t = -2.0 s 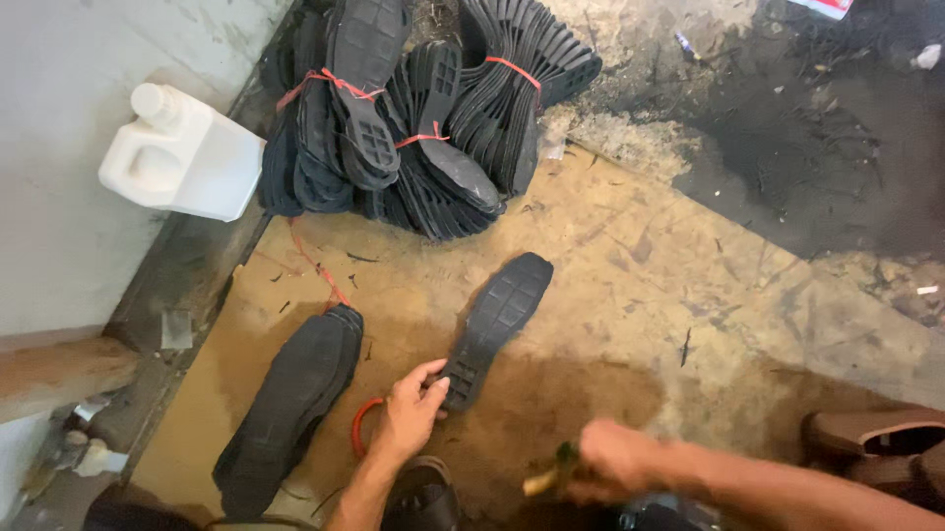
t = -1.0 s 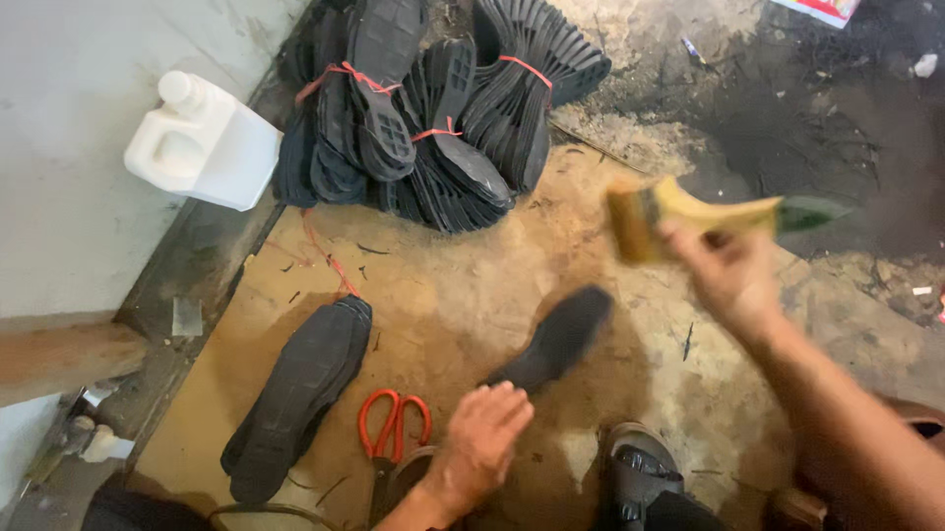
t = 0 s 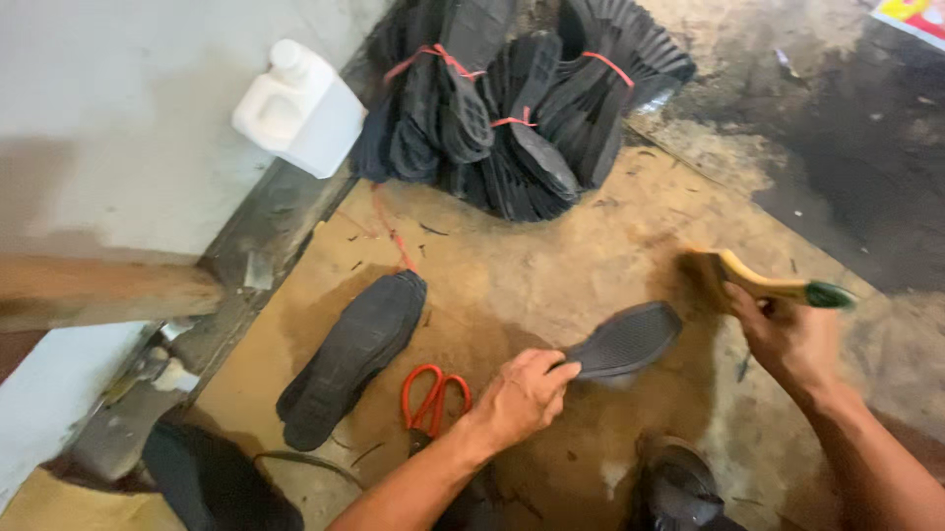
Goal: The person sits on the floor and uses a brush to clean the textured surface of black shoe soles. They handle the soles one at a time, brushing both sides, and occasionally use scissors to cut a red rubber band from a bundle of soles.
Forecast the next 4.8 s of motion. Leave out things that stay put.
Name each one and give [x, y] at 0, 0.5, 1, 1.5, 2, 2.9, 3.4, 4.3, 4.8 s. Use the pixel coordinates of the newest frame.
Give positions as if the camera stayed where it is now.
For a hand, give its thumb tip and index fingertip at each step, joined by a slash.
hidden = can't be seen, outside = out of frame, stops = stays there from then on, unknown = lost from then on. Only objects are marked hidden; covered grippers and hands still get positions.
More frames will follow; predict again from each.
yellow brush with green tip: [753, 282] [762, 288] [764, 289] [763, 292] [757, 280] [761, 282] [762, 278] [672, 355] [612, 424]
black shoe sole: [613, 348] [361, 347] hidden hidden hidden hidden hidden hidden hidden
loose stack of black soles: [351, 357] [351, 357] [358, 354] [383, 375] [321, 355] [301, 329] [331, 304] [344, 297] [401, 263]
left hand: [559, 393]/[573, 361] [317, 396]/[303, 376] [347, 346]/[339, 320] [395, 376]/[360, 352] [367, 374]/[302, 357] [353, 347]/[345, 333] [332, 293]/[340, 281] [336, 278]/[272, 239] [449, 67]/[379, 28]
right hand: [733, 293]/[751, 289] [746, 292]/[753, 297] [747, 290]/[751, 297] [752, 297]/[757, 305] [759, 291]/[763, 309] [759, 289]/[768, 305] [759, 288]/[762, 296] [670, 373]/[652, 356] [590, 467]/[598, 463]

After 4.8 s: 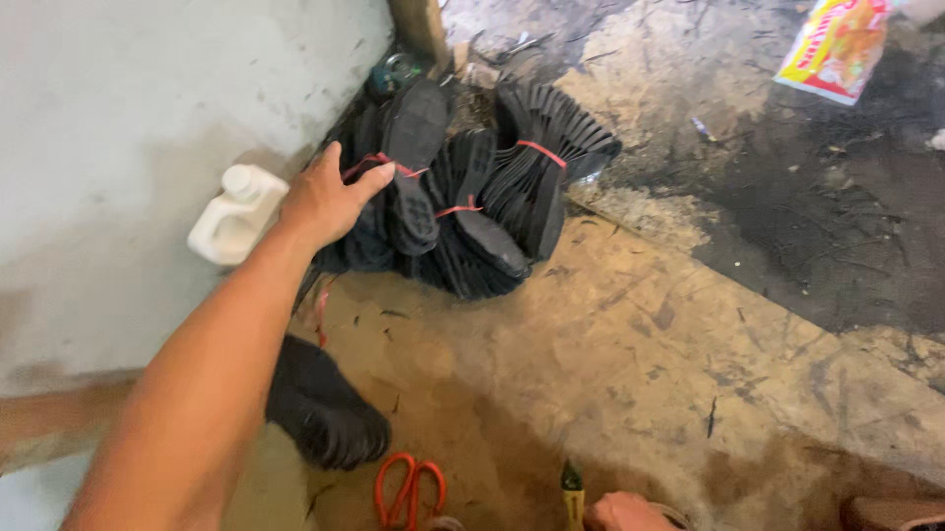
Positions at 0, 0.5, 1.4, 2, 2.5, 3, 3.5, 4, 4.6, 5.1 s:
red-handled scissors: [406, 496] [406, 496] [406, 496] [406, 496] [406, 496] [406, 496] [406, 496] [410, 507] [605, 431] [571, 415]
red-tied bundle of black soles: [387, 174] [382, 186] [519, 301] [554, 311] [575, 313] [516, 258] [462, 253] stops
left hand: [392, 170]/[327, 138] [401, 186]/[344, 161] [502, 321]/[470, 257] [548, 337]/[515, 263] [573, 342]/[537, 267] [531, 299]/[485, 228] [461, 382]/[437, 374] [419, 466]/[413, 460] [587, 505]/[583, 494] [495, 305]/[443, 199]
right hand: outside [576, 522]/[602, 529] [582, 521]/[597, 523] outside outside outside outside outside [605, 441]/[565, 447] [565, 415]/[557, 428]

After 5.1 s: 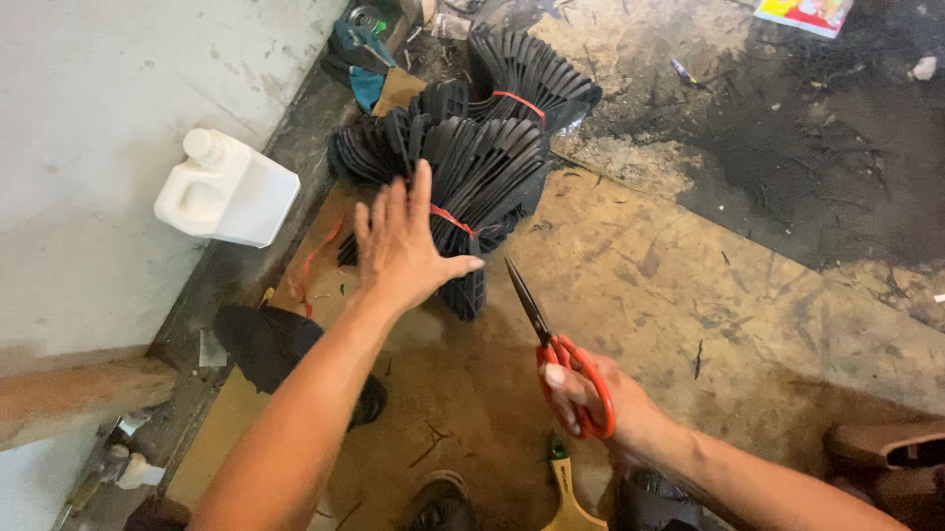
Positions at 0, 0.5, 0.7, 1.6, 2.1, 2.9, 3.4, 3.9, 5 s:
yellow brush with green tip: [567, 497] [567, 497] [567, 497] [567, 497] [567, 497] [567, 497] [567, 497] [547, 475] [595, 422]
red-handled scissors: [558, 361] [522, 326] [524, 330] [601, 405] [728, 492] [709, 449] [724, 496] stops
red-tied bundle of black soles: [447, 209] [454, 217] [457, 212] [458, 211] [357, 179] [320, 195] [338, 213] stops
small stack of black soles: hidden hidden hidden hidden hidden [387, 186] [385, 210] [443, 307] [466, 284]
left hand: [479, 263]/[417, 154] [473, 278]/[431, 177] [474, 277]/[431, 175] [478, 253]/[440, 173] [384, 214]/[318, 169] [392, 223]/[352, 187] [391, 224]/[363, 192] [439, 325]/[439, 294] [416, 360]/[412, 313]
right hand: [553, 364]/[546, 378] [543, 313]/[512, 360] [543, 316]/[514, 361] [598, 418]/[601, 425] [696, 501]/[712, 490] [671, 492]/[676, 458] [600, 486]/[599, 460] [550, 498]/[567, 476] [611, 441]/[599, 418]

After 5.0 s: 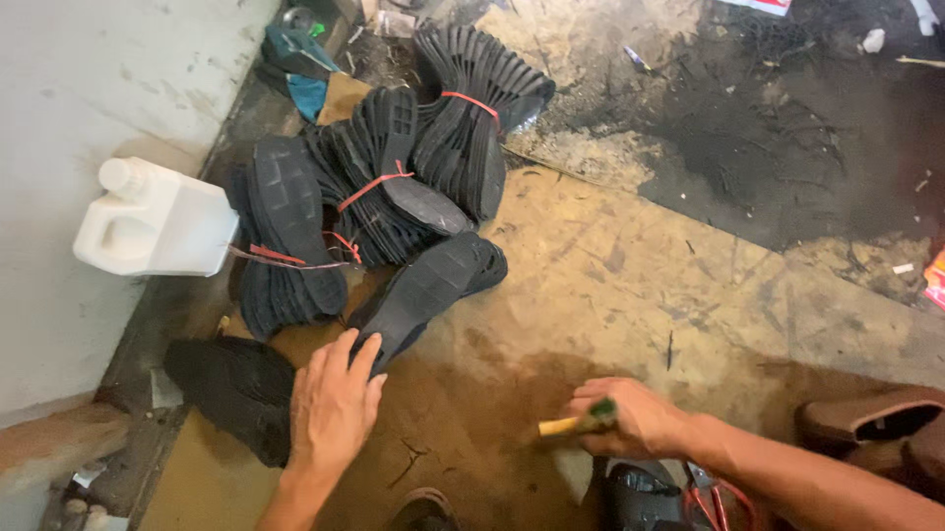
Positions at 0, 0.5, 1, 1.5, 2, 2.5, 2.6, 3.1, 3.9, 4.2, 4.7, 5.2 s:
yellow brush with green tip: [573, 423] [702, 233] [676, 220] [660, 256] [540, 411] [540, 415] [552, 380] [606, 268] [697, 261] [595, 326] [546, 338] [533, 375]
black shoe sole: [411, 302] [553, 319] [556, 317] [545, 328] [554, 319] [557, 320] [560, 314] [543, 330] [559, 314] [528, 326] [531, 328] [536, 322]
left hand: [385, 379]/[375, 332] [533, 394]/[515, 354] [515, 431]/[523, 394] [498, 406]/[481, 371] [470, 386]/[483, 364] [473, 387]/[485, 370] [495, 403]/[493, 378] [519, 441]/[524, 406] [523, 393]/[530, 353] [477, 390]/[487, 367] [479, 397]/[486, 378] [482, 394]/[490, 377]
right hand: [591, 439]/[577, 416] [670, 255]/[675, 249] [631, 255]/[632, 258] [631, 269]/[633, 253] [559, 416]/[557, 402] [551, 428]/[554, 412] [549, 412]/[551, 394] [614, 277]/[609, 257] [685, 275]/[692, 256] [575, 361]/[573, 332] [563, 351]/[557, 337] [557, 354]/[561, 336]

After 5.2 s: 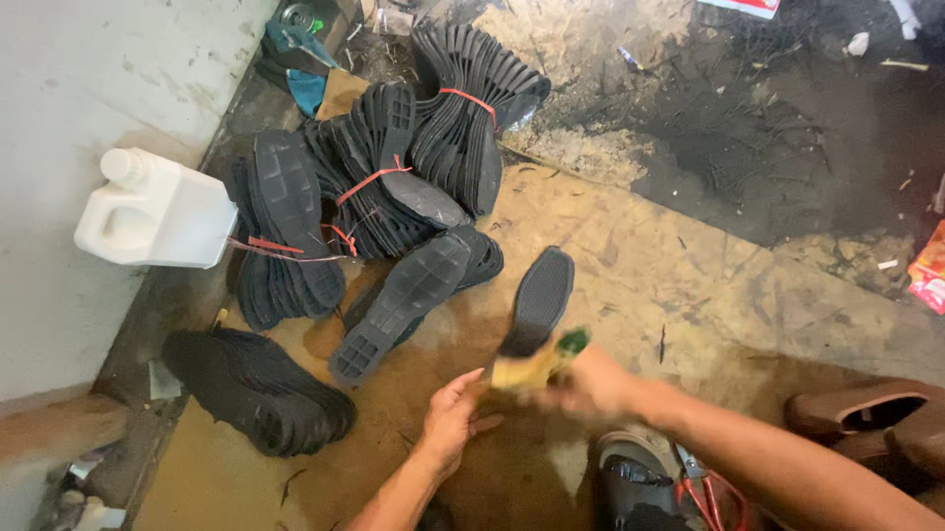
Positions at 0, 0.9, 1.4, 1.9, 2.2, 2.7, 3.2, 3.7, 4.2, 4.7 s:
yellow brush with green tip: [529, 369] [537, 337] [618, 298] [748, 200] [679, 352] [575, 335] [560, 317] [577, 341] [536, 451] [538, 443]
black shoe sole: [532, 317] [460, 343] [429, 395] [437, 409] stops
black shoe sole: [400, 307] [400, 307] [400, 307] [407, 298] [427, 305] [546, 330] [542, 335] stops
left hand: [477, 389]/[486, 373] [407, 417]/[418, 390] [410, 451]/[409, 419] [372, 371]/[363, 337] [415, 382]/[404, 356] [525, 450]/[530, 413] [520, 453]/[526, 416] [498, 345]/[532, 304] [492, 342]/[525, 304] [492, 345]/[527, 310]
right hand: [552, 349]/[556, 331] [538, 352]/[534, 328] [606, 323]/[614, 317] [703, 226]/[696, 217] [692, 348]/[677, 330] [576, 350]/[559, 322] [590, 316]/[580, 297] [566, 380]/[587, 385] [552, 457]/[577, 457] [559, 451]/[561, 443]

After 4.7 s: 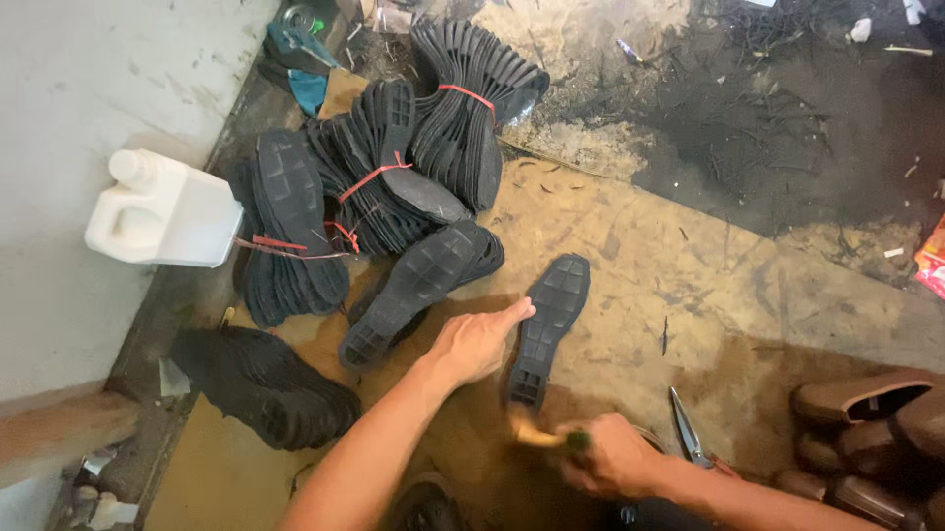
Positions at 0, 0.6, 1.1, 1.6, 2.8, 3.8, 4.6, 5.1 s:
yellow brush with green tip: [543, 437] [563, 445] [588, 254] [697, 207] [586, 285] [580, 395] [533, 391] [588, 268]
black shoe sole: [545, 330] [544, 332] [538, 337] [546, 322] [548, 315] [554, 311] [518, 346] [518, 353]
left hand: [496, 340]/[529, 304] [494, 354]/[522, 317] [511, 457]/[530, 416] [532, 434]/[536, 390] [520, 427]/[526, 395] [527, 394]/[528, 355] [481, 419]/[481, 397] [484, 418]/[486, 395]
right hand: [564, 444]/[567, 437] [583, 457]/[589, 447] [592, 306]/[586, 292] [652, 230]/[657, 221] [595, 315]/[592, 295] [573, 434]/[565, 413] [543, 390]/[532, 362] [580, 305]/[583, 301]

